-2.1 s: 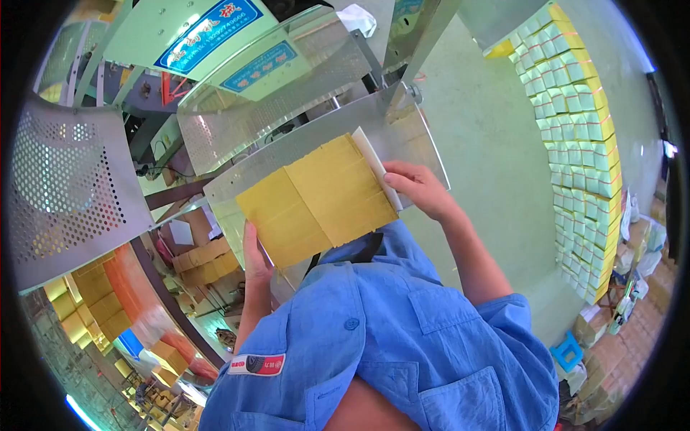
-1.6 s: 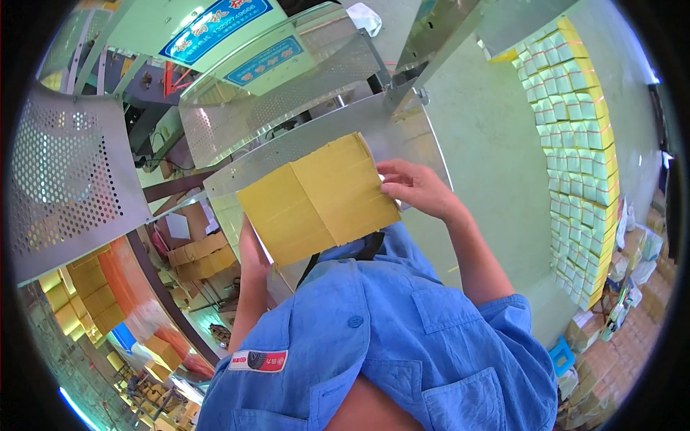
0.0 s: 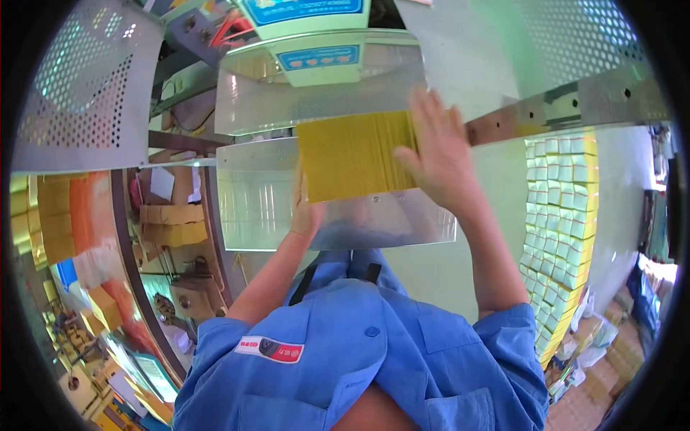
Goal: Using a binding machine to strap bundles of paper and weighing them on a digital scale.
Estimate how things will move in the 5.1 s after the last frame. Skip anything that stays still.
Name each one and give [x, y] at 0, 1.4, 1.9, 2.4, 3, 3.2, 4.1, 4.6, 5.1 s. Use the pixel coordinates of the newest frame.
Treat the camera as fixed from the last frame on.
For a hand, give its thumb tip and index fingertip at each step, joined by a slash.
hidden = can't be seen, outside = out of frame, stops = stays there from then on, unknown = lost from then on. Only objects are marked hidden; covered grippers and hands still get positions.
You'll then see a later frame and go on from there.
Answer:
yellow paper bundle with white end sheets: [358, 155] [353, 146] [351, 184] [352, 187] [348, 185] [352, 186] [361, 123] stops
left hand: [309, 177]/[314, 161] [270, 162]/[283, 150] [270, 175]/[290, 178] [277, 180]/[296, 182] [270, 180]/[288, 177] [279, 182]/[298, 171] [312, 127]/[311, 108] [316, 127]/[317, 116] [317, 121]/[324, 114]
right hand: [397, 152]/[415, 100] [414, 178]/[425, 155] [419, 179]/[409, 175] [422, 185]/[412, 175] [418, 187]/[410, 171] [425, 188]/[413, 170] [424, 125]/[414, 111] [428, 122]/[415, 109] [415, 123]/[404, 122]

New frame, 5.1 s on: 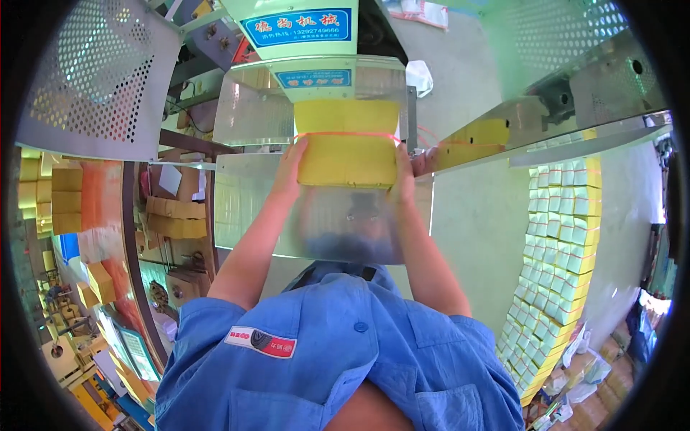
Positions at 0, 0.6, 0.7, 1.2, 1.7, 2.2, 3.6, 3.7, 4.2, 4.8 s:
yellow paper bundle with white end sheets: [346, 143] [336, 159] [329, 177] [318, 200] [319, 199] [314, 206] [337, 192] [330, 193] [320, 192] [328, 191]
left hand: [302, 140]/[312, 133] [278, 162]/[294, 153] [272, 183]/[284, 174] [256, 197]/[261, 195] [261, 205]/[263, 201] [252, 191]/[268, 186] [280, 186]/[282, 189] [276, 186]/[277, 189] [255, 176]/[271, 174] [309, 194]/[310, 172]
right hand: [398, 147]/[389, 145] [398, 162]/[393, 162] [393, 177]/[382, 169] [389, 208]/[387, 202] [374, 191]/[376, 188] [376, 201]/[373, 192] [408, 190]/[409, 169] [404, 191]/[405, 169] [401, 186]/[401, 165] [394, 187]/[386, 168]

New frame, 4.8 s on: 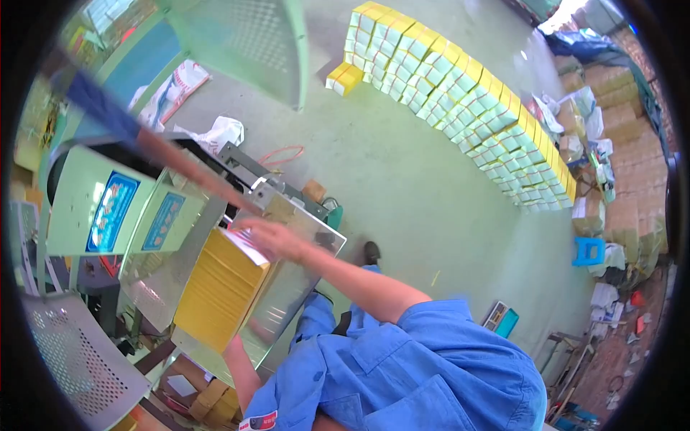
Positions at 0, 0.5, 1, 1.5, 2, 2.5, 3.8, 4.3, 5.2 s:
yellow paper bundle with white end sheets: [221, 287] [411, 190] [412, 90] [381, 62] [362, 74] [362, 77] [371, 70] hidden hidden
left hand: [233, 297]/[221, 283] [357, 220]/[341, 216] [362, 110]/[363, 117] [367, 84]/[361, 92] [358, 93]/[352, 105] [354, 95]/[338, 105] [457, 235]/[454, 239] [474, 306]/[471, 304] outside
right hand: [250, 233]/[237, 227] [425, 181]/[405, 184] [423, 105]/[410, 118] [393, 75]/[389, 88] [371, 81]/[371, 88] [376, 94]/[376, 104] [384, 149]/[376, 155] [377, 245]/[372, 247] outside

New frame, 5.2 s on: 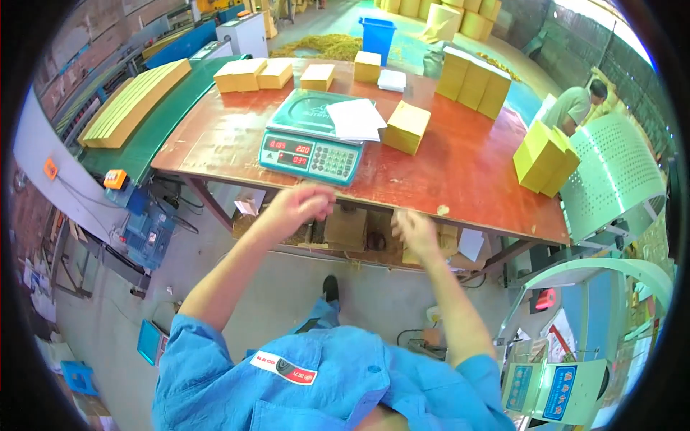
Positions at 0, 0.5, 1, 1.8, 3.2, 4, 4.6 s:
white paper sheet: [356, 116] [362, 115] [345, 93] [348, 134] [544, 138] stops
white paper sheet: [361, 136] [361, 136] [364, 105] [341, 106] [490, 184] [490, 183] [529, 196]
left hand: [324, 201]/[332, 196] [359, 114]/[360, 119] [347, 104]/[350, 106] [333, 125]/[341, 122] [536, 128]/[535, 115] [532, 127]/[530, 120] [544, 126]/[535, 123]
right hand: [398, 217]/[394, 219] [380, 126]/[387, 131] [350, 122]/[353, 119] [354, 106]/[358, 103] [501, 190]/[503, 194] [500, 191]/[503, 194] [539, 196]/[539, 191]

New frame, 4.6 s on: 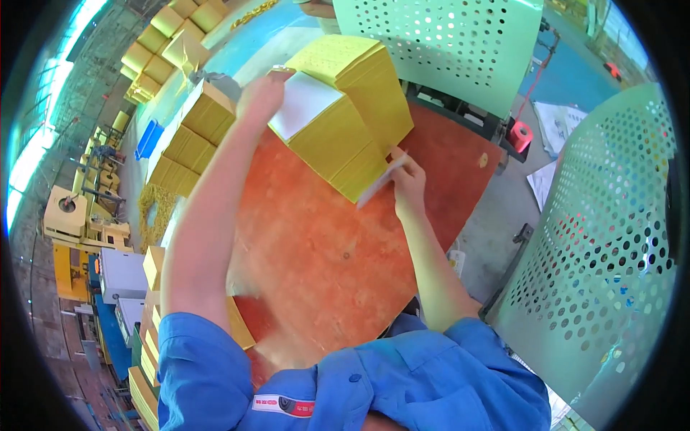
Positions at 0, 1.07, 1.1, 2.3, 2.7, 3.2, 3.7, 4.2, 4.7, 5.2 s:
yellow paper stack: [332, 140] [323, 366] [327, 372] [509, 394] [515, 399] [515, 402] [554, 377] [569, 382] stops
white paper sheet: [302, 102] [285, 377] [286, 379] [470, 399] [480, 405] [481, 406] hidden hidden hidden hidden
white paper sheet: [381, 181] [366, 391] [375, 393] [537, 406] [547, 400] [549, 403] hidden hidden hidden hidden
left hand: [276, 84]/[269, 93] [279, 362]/[287, 336] [281, 367]/[291, 341] [488, 387]/[492, 376] [499, 388]/[503, 381] [507, 390]/[502, 386] [524, 379]/[528, 367] [553, 380]/[559, 369] stops
right hand: [389, 169]/[382, 159] [375, 375]/[374, 375] [378, 383]/[377, 382] [540, 409]/[541, 398] [542, 410]/[548, 401] [546, 411]/[544, 405] [570, 399]/[579, 390] [570, 414]/[573, 412] [570, 411]/[590, 396] [565, 417]/[577, 407]

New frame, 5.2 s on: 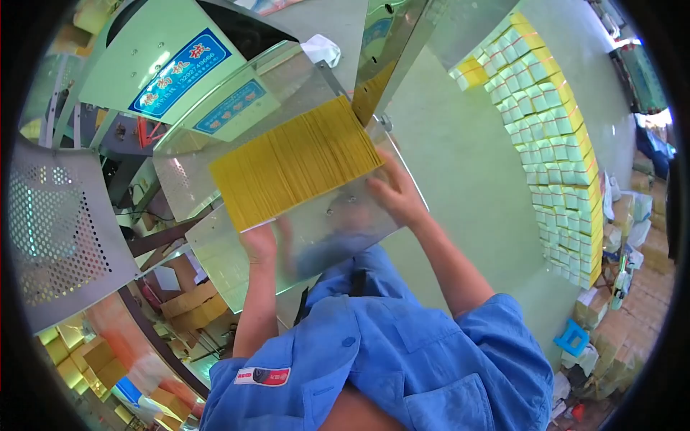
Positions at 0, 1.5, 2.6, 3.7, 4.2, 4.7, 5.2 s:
yellow paper stack: [296, 163] [288, 228] [268, 162] [279, 150] [272, 187] [274, 213] [275, 215]
left hand: [241, 209]/[246, 188] [218, 253]/[241, 240] [220, 188]/[228, 170] [230, 168]/[245, 154] [225, 223]/[237, 207] [225, 244]/[233, 244] [232, 247]/[232, 241]
right hand: [371, 182]/[373, 150] [341, 184]/[332, 181] [322, 123]/[307, 120] [327, 116]/[325, 110] [316, 146]/[304, 143] [329, 175]/[325, 165] [327, 181]/[318, 175]

